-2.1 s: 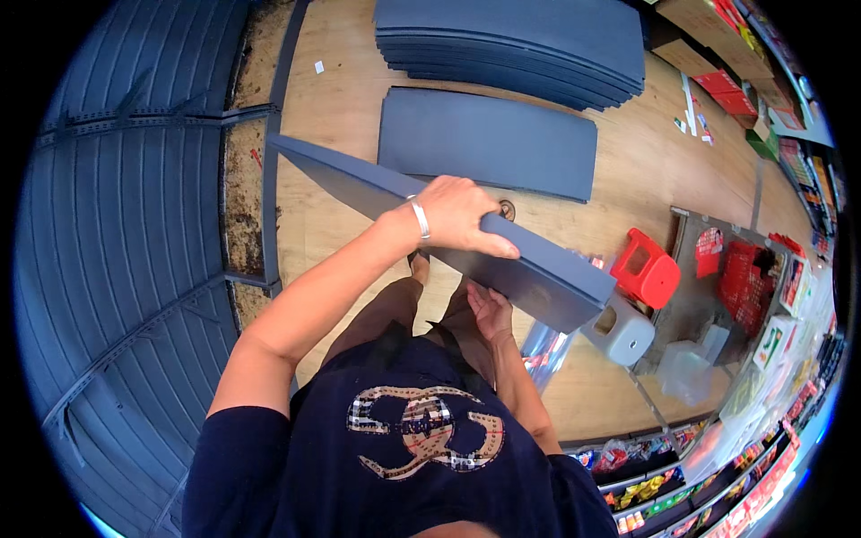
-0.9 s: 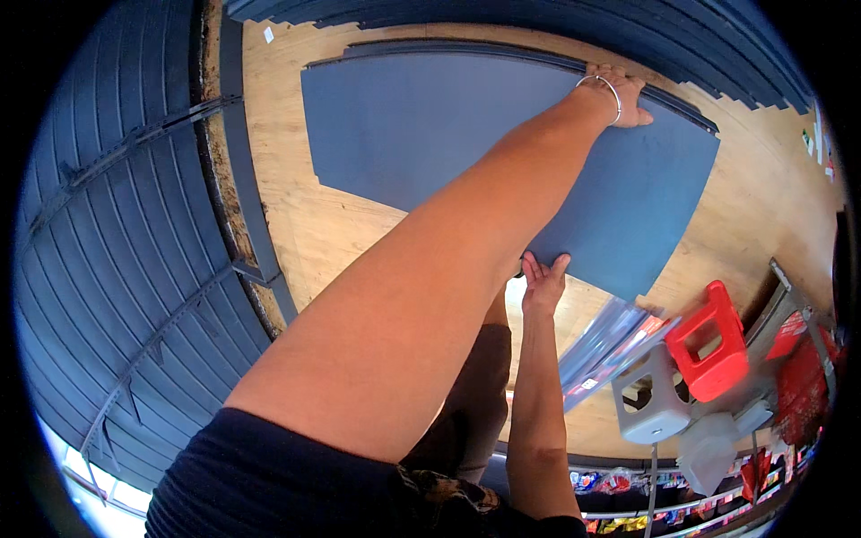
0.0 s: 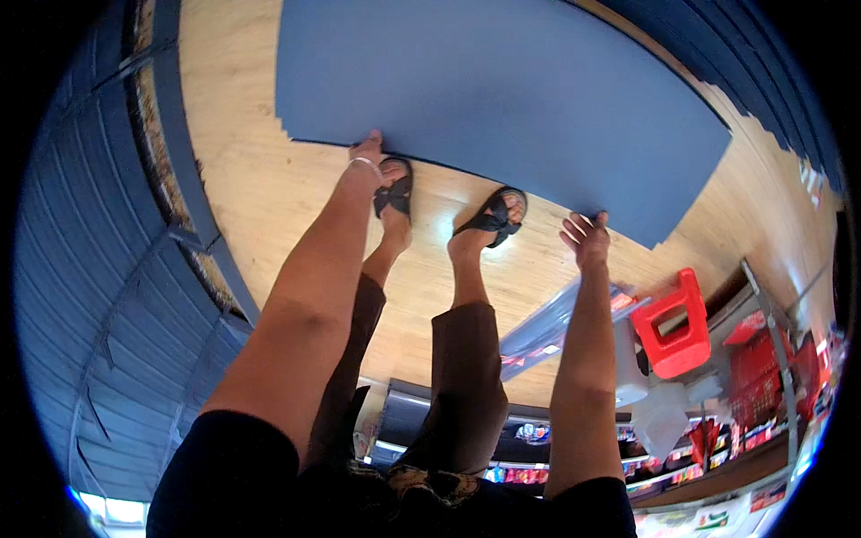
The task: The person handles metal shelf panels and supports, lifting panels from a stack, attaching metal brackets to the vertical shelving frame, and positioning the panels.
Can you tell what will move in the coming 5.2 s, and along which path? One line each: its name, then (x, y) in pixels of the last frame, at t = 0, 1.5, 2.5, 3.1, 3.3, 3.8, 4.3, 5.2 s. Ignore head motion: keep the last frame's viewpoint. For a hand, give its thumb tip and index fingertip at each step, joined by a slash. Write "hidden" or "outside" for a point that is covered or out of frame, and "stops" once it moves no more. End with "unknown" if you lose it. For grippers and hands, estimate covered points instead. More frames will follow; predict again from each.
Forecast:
smooth blue-gray metal shelf panel: (504, 94) (394, 108) (366, 198) stops
left hand: (379, 132)/(373, 147) (313, 113)/(321, 118) (299, 393)/(296, 378) (397, 451)/(396, 438) (390, 454)/(390, 443) (440, 445)/(442, 437) (387, 447)/(390, 439) (339, 445)/(342, 440)
right hand: (602, 213)/(581, 215) (606, 193)/(651, 190) (601, 387)/(604, 364) (493, 365)/(497, 330) (400, 382)/(395, 356) (324, 399)/(323, 384) (283, 370)/(280, 362) (264, 403)/(263, 398)

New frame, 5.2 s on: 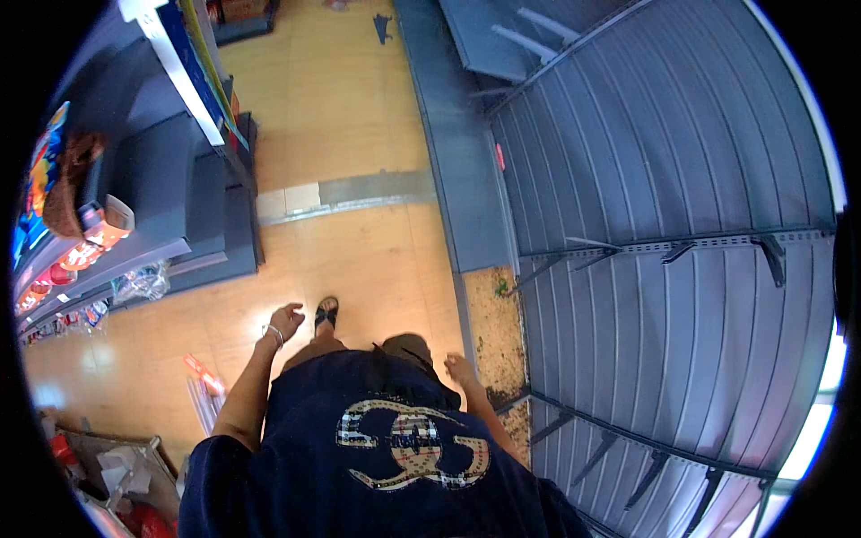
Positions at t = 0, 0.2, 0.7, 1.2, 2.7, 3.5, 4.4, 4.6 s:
long clear plastic strip: hidden (505, 201) (505, 201) (505, 201) (474, 202) (401, 260) (255, 500) hidden
left hand: (303, 317)/(301, 308) (317, 315)/(314, 306) (398, 318)/(378, 302) (403, 321)/(389, 299) (400, 311)/(387, 294) (444, 264)/(451, 272) (239, 448)/(254, 442) (300, 414)/(301, 415)
right hand: (443, 365)/(445, 355) (441, 328)/(441, 321) (469, 257)/(471, 257) (498, 271)/(508, 271) (451, 269)/(471, 263) (465, 270)/(461, 266) (437, 311)/(435, 306) (430, 321)/(428, 315)

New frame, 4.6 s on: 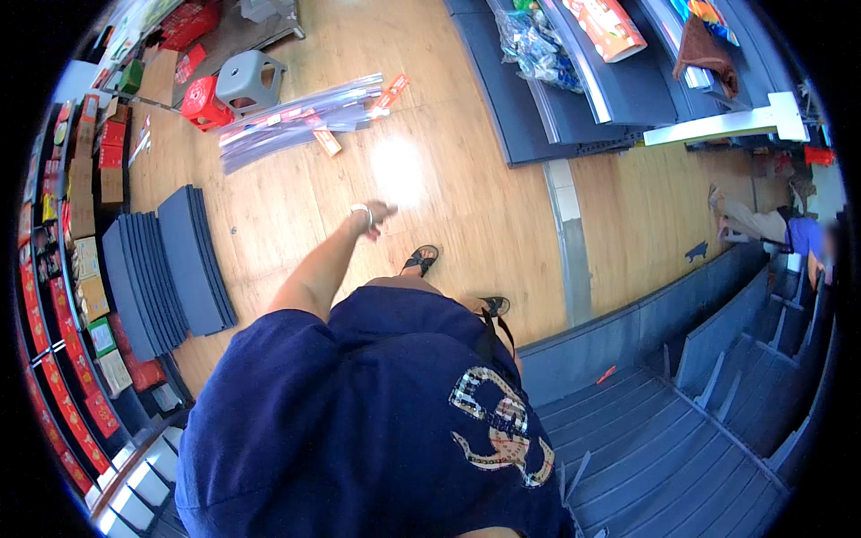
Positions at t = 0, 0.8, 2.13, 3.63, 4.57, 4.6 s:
left hand: (394, 208)/(382, 207) (411, 203)/(409, 196) (606, 239)/(605, 235) (585, 317)/(580, 313) (610, 346)/(606, 346) (610, 347)/(607, 348)
right hand: (508, 345)/(508, 341) (463, 360)/(464, 360) (511, 333)/(512, 335) (517, 341)/(514, 333) (550, 380)/(548, 377) (552, 380)/(549, 379)

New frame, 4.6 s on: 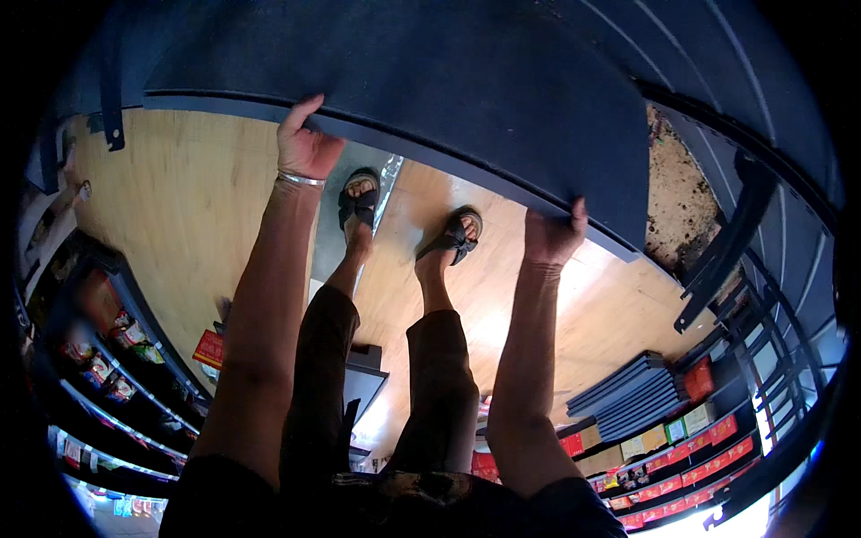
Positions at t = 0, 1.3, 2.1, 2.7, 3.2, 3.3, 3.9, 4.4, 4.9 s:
scuffed blue-gray metal shelf panel: (430, 81) (426, 415) (511, 452) (569, 468) (589, 475) (590, 471) (606, 464) (622, 454) (629, 438)
left hand: (309, 94)/(319, 74) (322, 451)/(334, 416) (443, 483)/(451, 458) (597, 471)/(600, 460) (620, 473)/(621, 466) (620, 468)/(620, 462) (626, 466)/(626, 461) (636, 453)/(635, 447) (641, 441)/(641, 437)
right hand: (579, 208)/(575, 180) (553, 507)/(565, 485) (533, 500)/(532, 491) (546, 504)/(546, 498) (547, 507)/(546, 502) (547, 504)/(547, 498) (568, 490)/(568, 486) (589, 480)/(588, 476) (598, 460)/(597, 458)

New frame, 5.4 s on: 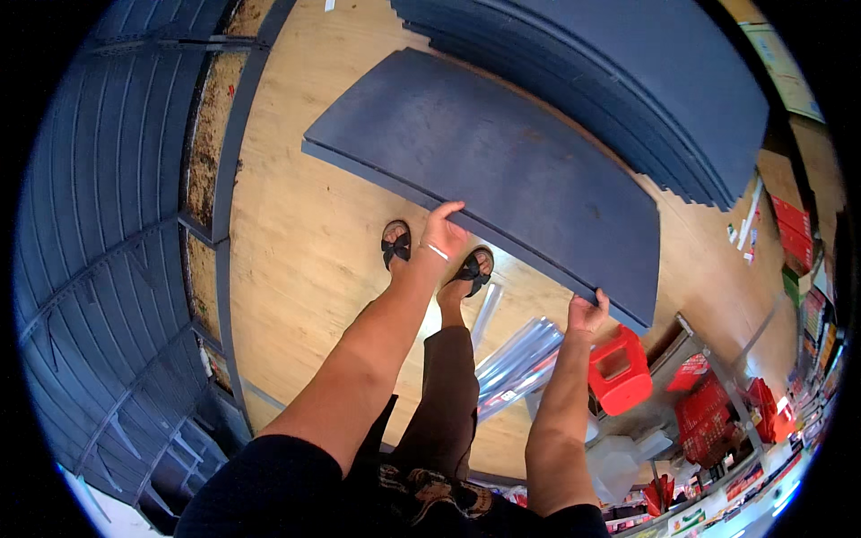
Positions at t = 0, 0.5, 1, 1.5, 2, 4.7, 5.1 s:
scuffed blue-gray metal shelf panel: (504, 168) (494, 182) (499, 176) (495, 174) (503, 177) hidden hidden
left hand: (462, 205)/(463, 197) (455, 224)/(457, 219) (418, 226)/(417, 225) (401, 180)/(379, 183) (361, 145)/(349, 136) unknown
right hand: (600, 293)/(606, 281) (568, 271)/(562, 268) (550, 270)/(543, 274) (541, 254)/(531, 255) (541, 253)/(533, 246) (330, 124)/(337, 119) (236, 8)/(256, 6)

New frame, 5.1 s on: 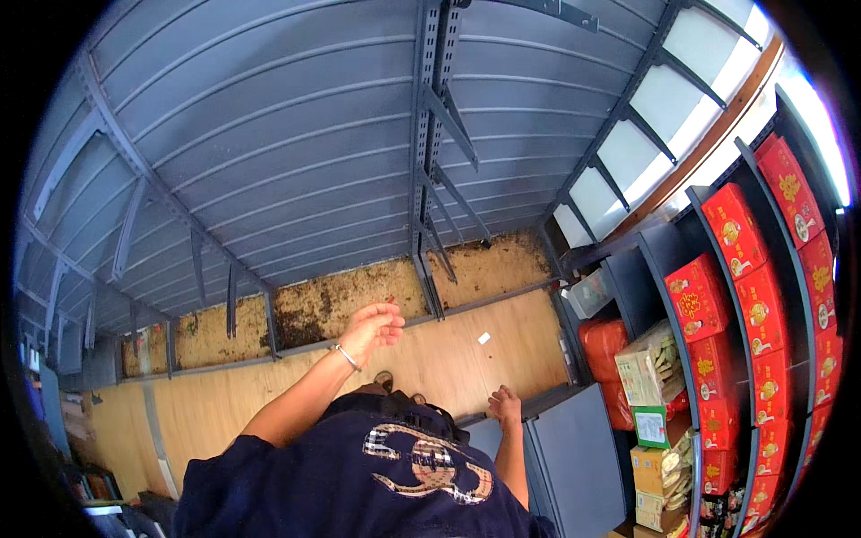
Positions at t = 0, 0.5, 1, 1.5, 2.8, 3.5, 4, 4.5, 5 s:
gray metal shelf bracket: (451, 128) (451, 128) (451, 126) (448, 151) (435, 136) (422, 94) (461, 144) (536, 231) (576, 407)
gray metal shelf bracket: (460, 124) (460, 124) (464, 115) (477, 120) (484, 91) (487, 79) (488, 131) (552, 226) (579, 407)
left hand: (392, 311)/(397, 307) (469, 152)/(452, 162) (468, 137)/(467, 140) (459, 143)/(456, 142) (450, 126)/(434, 116) (432, 69)/(430, 82) (475, 169)/(461, 146) (531, 271)/(536, 228) (424, 305)/(430, 293)
right hand: (501, 390)/(500, 387) (543, 209)/(531, 209) (472, 130)/(462, 142) (469, 137)/(469, 138) (493, 104)/(492, 117) (497, 85)/(498, 104) (495, 153)/(486, 156) (530, 256)/(524, 253) (565, 407)/(574, 416)

